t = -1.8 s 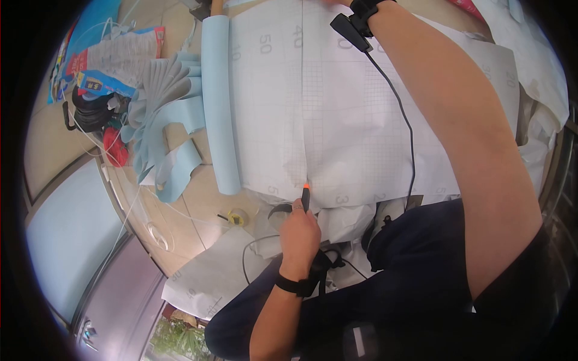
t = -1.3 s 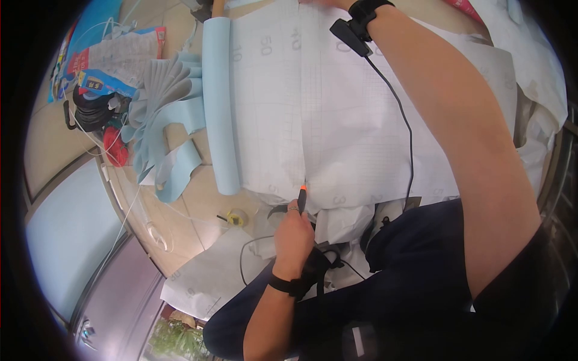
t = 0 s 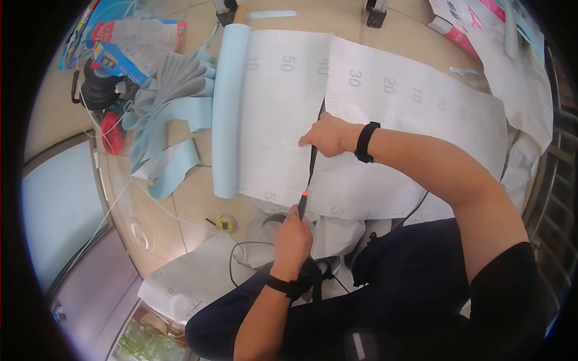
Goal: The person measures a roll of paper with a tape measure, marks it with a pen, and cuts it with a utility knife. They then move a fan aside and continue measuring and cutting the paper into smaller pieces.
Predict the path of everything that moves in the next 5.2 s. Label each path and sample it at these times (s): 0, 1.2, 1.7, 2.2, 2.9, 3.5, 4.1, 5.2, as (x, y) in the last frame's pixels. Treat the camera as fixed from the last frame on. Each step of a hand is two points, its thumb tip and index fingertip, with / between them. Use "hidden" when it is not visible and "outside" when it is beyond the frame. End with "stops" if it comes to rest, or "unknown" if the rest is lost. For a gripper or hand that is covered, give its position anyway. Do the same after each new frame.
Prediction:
black and orange utility knife: (303, 204) (303, 211) (301, 224) (272, 226) (274, 192) (266, 193) (260, 193) (259, 187)
cut sheet of numbered paper: (406, 126) (407, 128) (406, 127) (409, 124) (428, 116) (401, 126) (466, 136) (485, 144)
left hand: (304, 220)/(295, 207) (304, 226)/(295, 216) (301, 237)/(294, 226) (268, 245)/(261, 227) (280, 160)/(274, 144) (253, 148)/(258, 147) (282, 164)/(275, 161) (237, 139)/(233, 127)
right hand: (325, 142)/(310, 143) (323, 141)/(322, 145) (322, 140)/(320, 143) (320, 125)/(312, 126) (293, 131)/(296, 129) (475, 163)/(487, 167) (542, 176)/(542, 168) (522, 178)/(524, 172)

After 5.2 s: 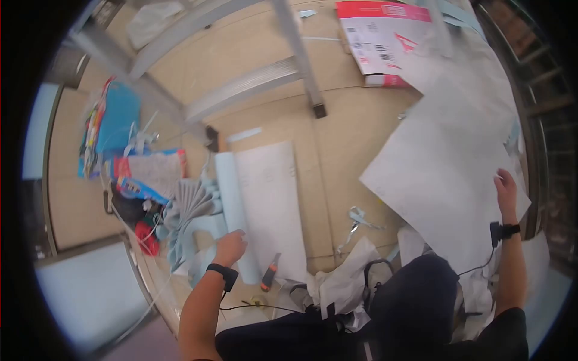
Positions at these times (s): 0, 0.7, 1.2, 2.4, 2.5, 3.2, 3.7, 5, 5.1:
black and orange utility knife: (270, 273) (266, 269) (224, 279) (218, 285) stops
cut sheet of numbered paper: (447, 171) (359, 209) stops
light blue paper roll: (234, 217) (238, 217) (247, 216) (242, 213) (243, 212) (238, 207) (239, 206) (231, 197) (232, 201)
left hand: (246, 244)/(242, 235) (276, 279)/(268, 269) (231, 277)/(222, 272) (250, 247)/(229, 236) (253, 244)/(231, 232) (231, 241)/(221, 230) (249, 250)/(235, 234) (234, 236)/(216, 219) (235, 241)/(216, 224)
right hand: (497, 178)/(499, 170) (294, 246)/(298, 249) (312, 238)/(316, 240) (344, 252)/(354, 256) (359, 244)/(369, 247) (418, 225)/(426, 227) (420, 223)/(429, 224) (410, 208)/(418, 210) (418, 209)/(425, 211)

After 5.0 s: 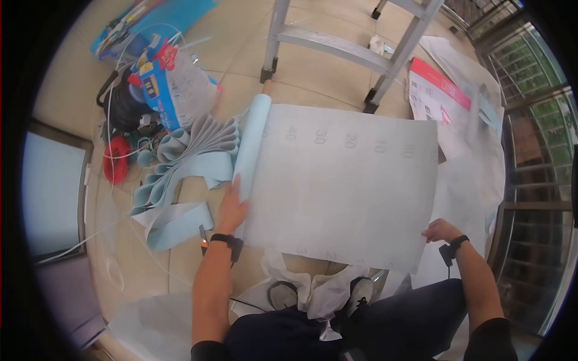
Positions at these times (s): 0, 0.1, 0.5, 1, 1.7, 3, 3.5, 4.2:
black and orange utility knife: (204, 245) (204, 245) (204, 245) (204, 245) (204, 245) (204, 245) (203, 264) (201, 271)
light blue paper roll: (247, 162) (246, 167) (234, 170) (225, 167) (229, 174) stops
yellow tape measure: hidden (229, 288) (229, 288) (229, 288) hidden (308, 219) (314, 230) (323, 210)
left hand: (245, 202)/(236, 175) (245, 208)/(235, 180) (241, 215)/(234, 194) (227, 210)/(219, 191) (201, 234)/(189, 230) (318, 239)/(301, 220) (197, 284)/(176, 268) outside
right hand: (424, 233)/(427, 237) (426, 237)/(430, 240) (430, 243)/(433, 246) (439, 244)/(441, 246) (434, 241)/(437, 244) (366, 231)/(339, 230) (315, 210)/(297, 221) (314, 201)/(312, 204)

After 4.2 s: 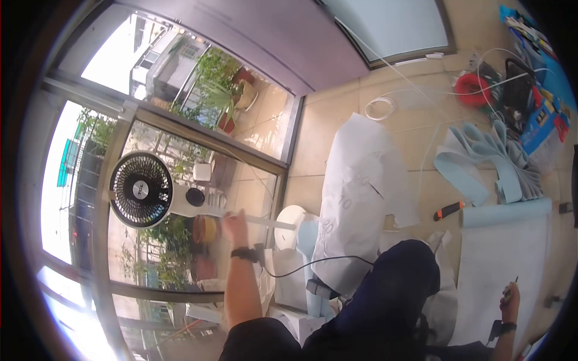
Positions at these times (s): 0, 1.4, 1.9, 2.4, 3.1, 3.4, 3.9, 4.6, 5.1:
yellow tape measure: (508, 293) (515, 296) (516, 295) (516, 297) (534, 309) (530, 315) (532, 315) (537, 286) (499, 224)
left hand: (241, 210)/(231, 211) (182, 192)/(172, 199) (184, 201)/(176, 203) (208, 204)/(198, 194) (522, 300)/(543, 282) (518, 324)/(538, 306) (525, 319)/(539, 308) (527, 291)/(529, 281) (483, 210)/(481, 205)
right hand: (513, 285)/(509, 284) (522, 286)/(520, 287) (525, 284)/(520, 284) (522, 287)/(518, 286) (530, 307)/(537, 304) (528, 319)/(534, 312) (535, 316)/(531, 308) unknown

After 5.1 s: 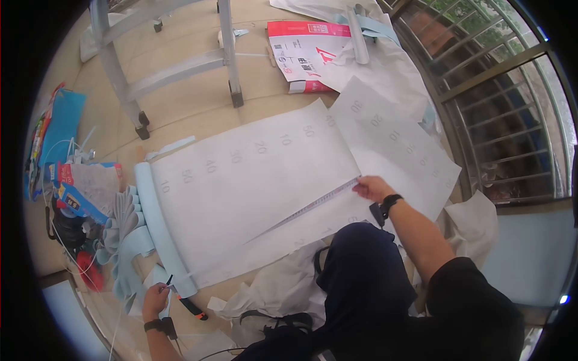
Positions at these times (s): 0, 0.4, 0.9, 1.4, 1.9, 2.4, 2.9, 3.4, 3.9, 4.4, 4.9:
yellow tape measure: (163, 289) (162, 277) (162, 277) (160, 277) (156, 285) (158, 283) (158, 282) (167, 274) (197, 262) (175, 262) (188, 261)
left hand: (167, 289)/(166, 288) (166, 277)/(164, 277) (164, 278)/(161, 284) (166, 276)/(160, 281) (167, 278)/(160, 281) (168, 277)/(161, 280) (168, 280)/(162, 282) (174, 271)/(168, 273) (206, 261)/(204, 261) (180, 261)/(182, 265) (196, 255)/(192, 263)
right hand: (359, 177)/(355, 180) (360, 180)/(357, 183) (362, 179)/(361, 182) (366, 182)/(365, 185) (368, 180)/(366, 182) (368, 178)/(367, 182) (365, 187)/(368, 189) (364, 186)/(365, 184) (380, 175)/(379, 177) (394, 176)/(395, 177) (412, 177)/(413, 177)

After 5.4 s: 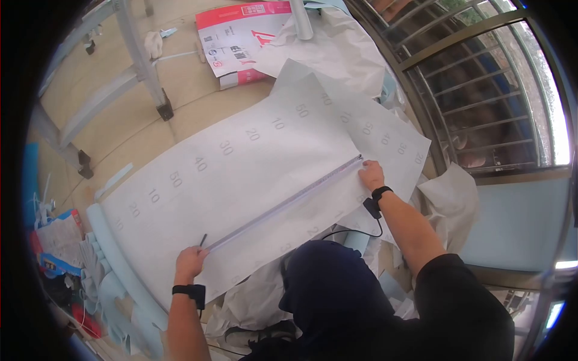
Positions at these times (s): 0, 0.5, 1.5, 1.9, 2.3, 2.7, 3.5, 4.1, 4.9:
yellow tape measure: (196, 254) (203, 251) (202, 249) (200, 250) (191, 254) (163, 270) (170, 269) stops
left hand: (207, 250)/(203, 256) (213, 247)/(208, 254) (212, 246)/(206, 253) (210, 246)/(204, 252) (198, 250)/(191, 252) (171, 264)/(166, 268) (175, 265)/(170, 266) stops
right hand: (362, 171)/(364, 163) (365, 167)/(362, 154) (358, 168)/(355, 153) (355, 170)/(352, 159) (348, 172)/(346, 161) (348, 173)/(345, 162) (346, 171)/(345, 159) (280, 152)/(279, 134) (198, 259)/(189, 255)

